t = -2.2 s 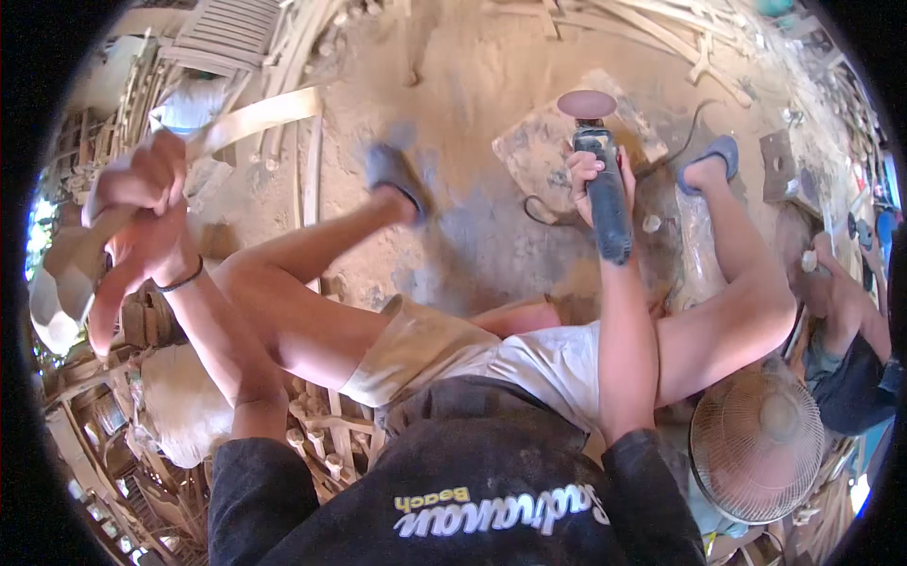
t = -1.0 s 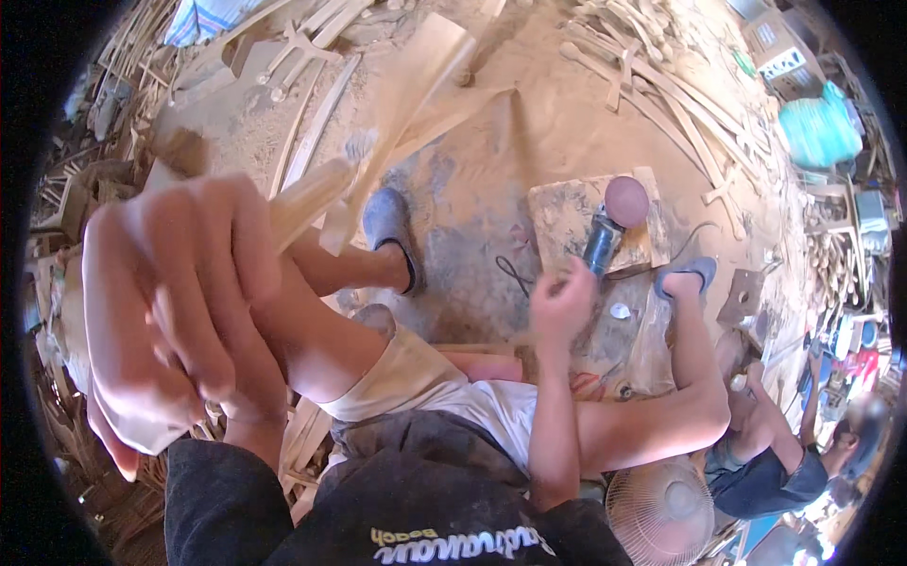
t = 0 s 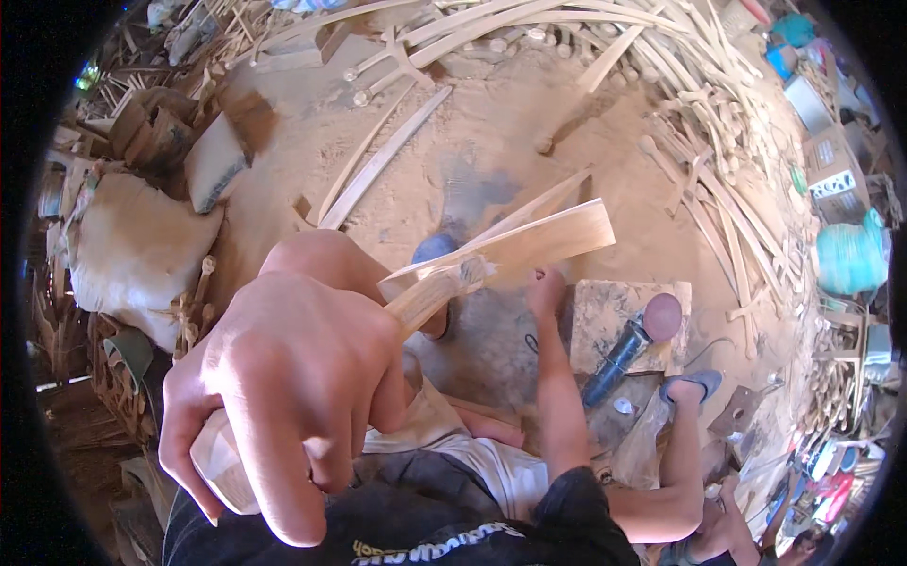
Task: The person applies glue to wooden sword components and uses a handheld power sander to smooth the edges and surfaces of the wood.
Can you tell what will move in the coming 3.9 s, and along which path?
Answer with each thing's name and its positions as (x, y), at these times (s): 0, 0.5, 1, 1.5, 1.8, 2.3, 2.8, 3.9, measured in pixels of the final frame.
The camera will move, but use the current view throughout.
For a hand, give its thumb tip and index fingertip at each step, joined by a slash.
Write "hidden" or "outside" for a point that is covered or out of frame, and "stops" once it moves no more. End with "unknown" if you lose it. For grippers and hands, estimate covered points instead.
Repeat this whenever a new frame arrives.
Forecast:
wooden sword with crossguard and faceted pommel: (471, 263) (502, 334) (510, 344) (474, 275) (487, 285) (502, 310) (496, 317) (507, 304)
small white glue bottle: (624, 406) (624, 406) (624, 406) (624, 406) (624, 406) (690, 408) (547, 390) (601, 377)
left hand: (225, 505)/(313, 529) outside outside/(372, 547) (239, 448)/(244, 465) (240, 457)/(260, 481) (304, 554)/(381, 541) (333, 564)/(447, 554) (299, 557)/(357, 536)
right hand: (534, 268)/(538, 270) (543, 326)/(550, 308) (511, 342)/(507, 278) (637, 398)/(635, 397) (627, 396)/(634, 406) (680, 395)/(688, 383) (513, 383)/(550, 376) (591, 377)/(586, 364)

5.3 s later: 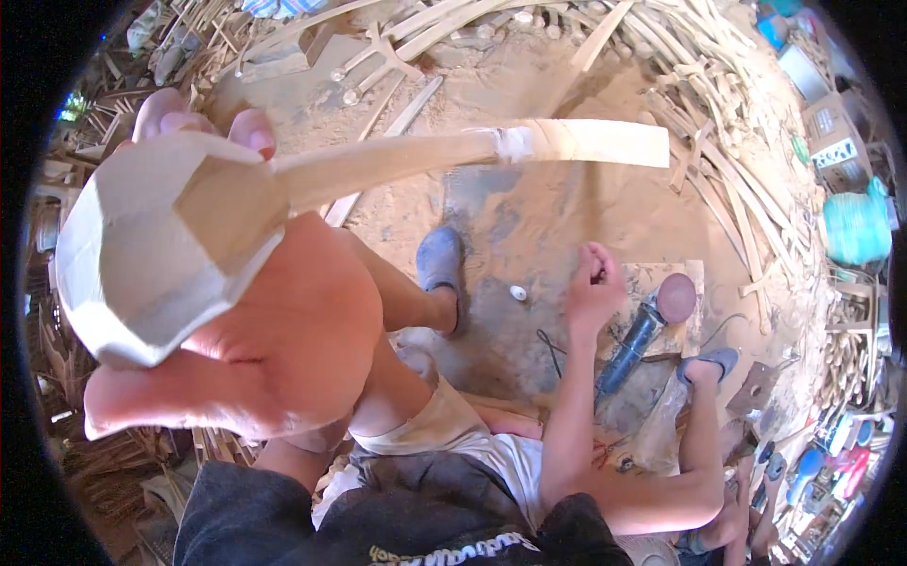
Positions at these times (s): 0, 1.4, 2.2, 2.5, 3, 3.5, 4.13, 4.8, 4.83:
wooden sword with crossguard and faceted pommel: (527, 141) (585, 375) (630, 413) (657, 436) (775, 360) (780, 396) (770, 409) (770, 386) (769, 385)
left hand: (110, 424)/(110, 153) (498, 546)/(543, 505) (753, 232)/(747, 223) (810, 355)/(794, 356) (787, 406)/(792, 330) (784, 441)/(788, 372) (754, 488)/(810, 372) (752, 443)/(773, 377) (752, 445)/(773, 380)
right hand: (583, 252)/(585, 251) (570, 439)/(563, 438) (559, 455)/(562, 449) (610, 401)/(613, 397) (644, 407)/(645, 405) (646, 397)/(648, 397) (627, 417)/(642, 400) (640, 415)/(646, 396) (643, 413)/(648, 395)

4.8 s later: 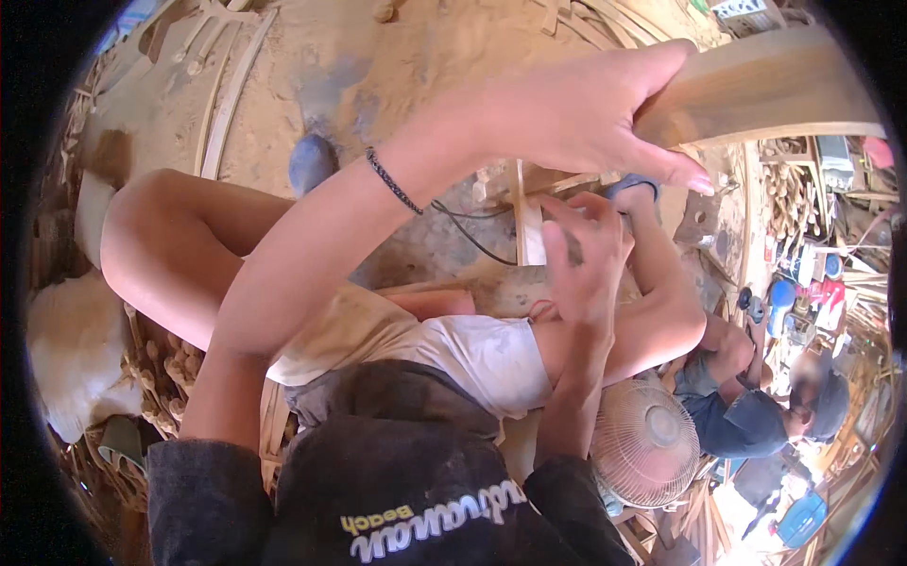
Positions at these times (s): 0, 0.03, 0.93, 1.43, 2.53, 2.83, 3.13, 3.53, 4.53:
wooden sword with crossguard and faceted pommel: (680, 110) (678, 109) (514, 119) (567, 154) (655, 67) (672, 75) (666, 72) stops
small white glue bottle: hidden hidden hidden (354, 217) (537, 225) (544, 203) (543, 200) (544, 200) (554, 205)
left hand: (696, 185)/(682, 109) (697, 187)/(684, 112) (471, 87)/(488, 50) (448, 139)/(430, 82) (641, 116)/(662, 84) (667, 116)/(668, 94) (662, 116)/(660, 89) stops
right hand: (546, 228)/(545, 206) (549, 226)/(547, 206) (373, 162)/(388, 150) (350, 229)/(354, 209) (523, 226)/(551, 216) (529, 207)/(558, 201) (529, 203)/(557, 199) (530, 202)/(556, 199) (538, 204)/(559, 198)

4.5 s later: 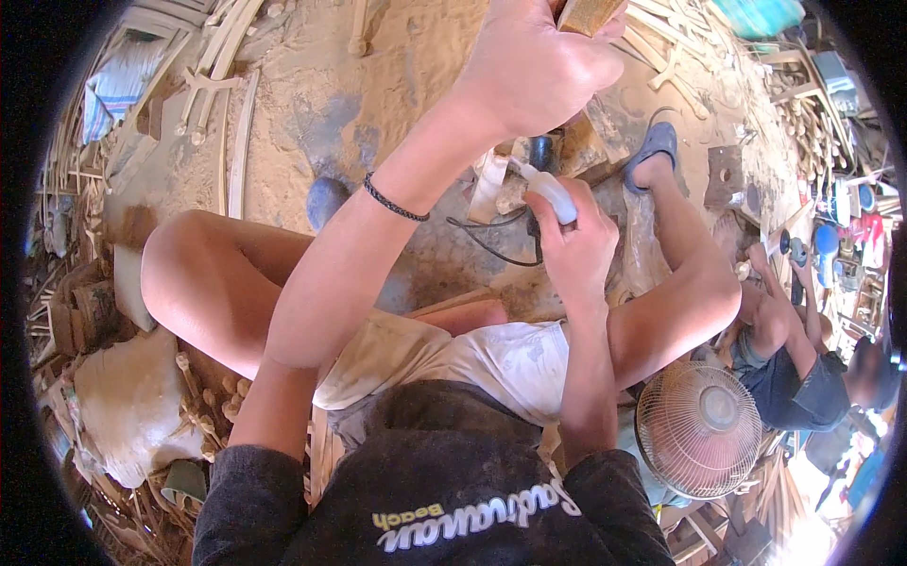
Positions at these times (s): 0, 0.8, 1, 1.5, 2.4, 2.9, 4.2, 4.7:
wooden sword with crossguard and faceted pommel: (585, 17) (490, 129) (479, 121) (477, 111) (518, 142) (544, 120) (472, 173) (435, 151)
small white glue bottle: (550, 195) (407, 233) stops
left hand: (604, 62)/(585, 32) (585, 3)/outside (554, 4)/outside (532, 4)/outside (592, 48)/(579, 15) (585, 73)/(588, 22) outside (307, 87)/(325, 86)
right hand: (532, 198)/(553, 187) (420, 226)/(416, 213) (407, 190)/(403, 178) (412, 202)/(412, 202) (550, 193)/(530, 162) (562, 194)/(561, 177) (470, 229)/(477, 209) (437, 239)/(413, 235)

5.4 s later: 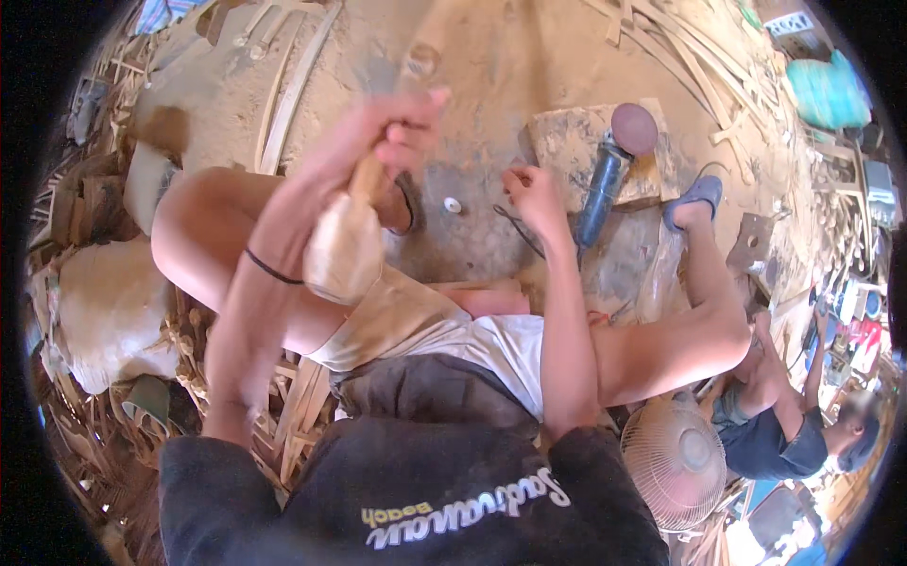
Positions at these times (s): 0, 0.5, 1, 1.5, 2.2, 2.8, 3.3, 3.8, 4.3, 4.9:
wooden sword with crossguard and faceted pommel: (422, 59) (413, 66) (454, 52) (468, 55) outside outside outside outside outside (286, 7)
small white glue bottle: (452, 205) hidden hidden hidden hidden hidden hidden hidden hidden (472, 191)
left hand: (447, 107)/(428, 116) (442, 141)/(417, 153) (481, 122)/(468, 131) (501, 154)/(487, 139) (492, 122)/(456, 91) (476, 109)/(442, 82) (479, 106)/(448, 81) (468, 89)/(436, 54) (427, 94)/(385, 74) (399, 107)/(358, 82)
right hand: (511, 172)/(506, 179) (483, 155)/(488, 148) (534, 155)/(534, 156) (517, 201)/(520, 194) (460, 271)/(500, 188) (434, 297)/(478, 234) (427, 261)/(461, 192) (427, 283)/(462, 222) (485, 256)/(514, 229) (462, 194)/(477, 184)

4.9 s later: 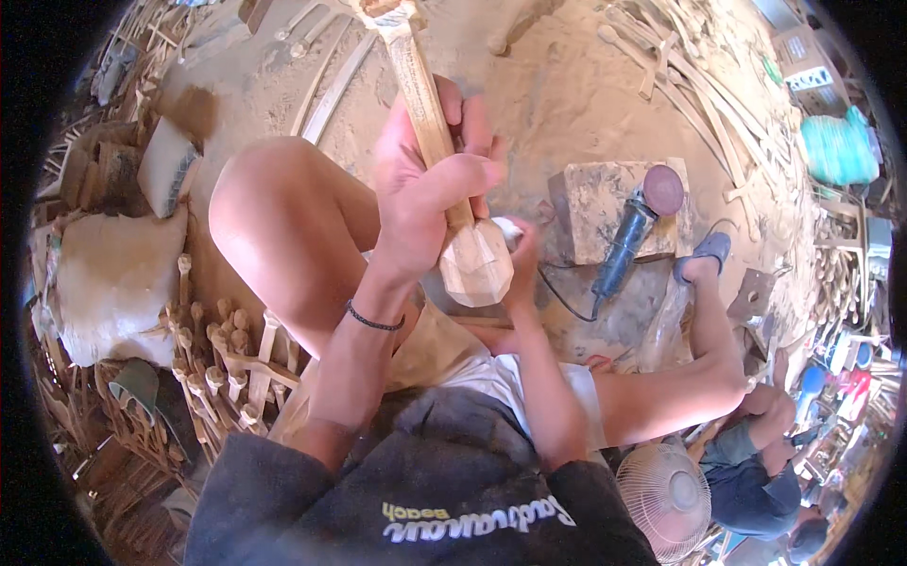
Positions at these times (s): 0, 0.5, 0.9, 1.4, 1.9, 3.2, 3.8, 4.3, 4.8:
wooden sword with crossguard and faceted pommel: (388, 14) (429, 72) (429, 84) (434, 88) (431, 88) (414, 82) (439, 91) (452, 94) (439, 88)
small white glue bottle: (506, 232) (576, 324) (570, 334) (573, 345) (572, 339) (588, 359) (564, 322) (565, 332) (569, 344)
left hand: (496, 163)/(452, 123) (523, 164)/(471, 123) (517, 179)/(450, 122) (526, 175)/(457, 113) (514, 167)/(453, 109) (490, 131)/(450, 107) (510, 118)/(467, 81) (520, 123)/(482, 69) (509, 109)/(471, 101)
right hand: (493, 231)/(507, 223) (526, 334)/(575, 313) (514, 332)/(571, 314) (531, 344)/(592, 323) (515, 340)/(574, 319) (549, 369)/(584, 342) (514, 318)/(564, 311) (515, 328)/(566, 322) (527, 350)/(571, 330)

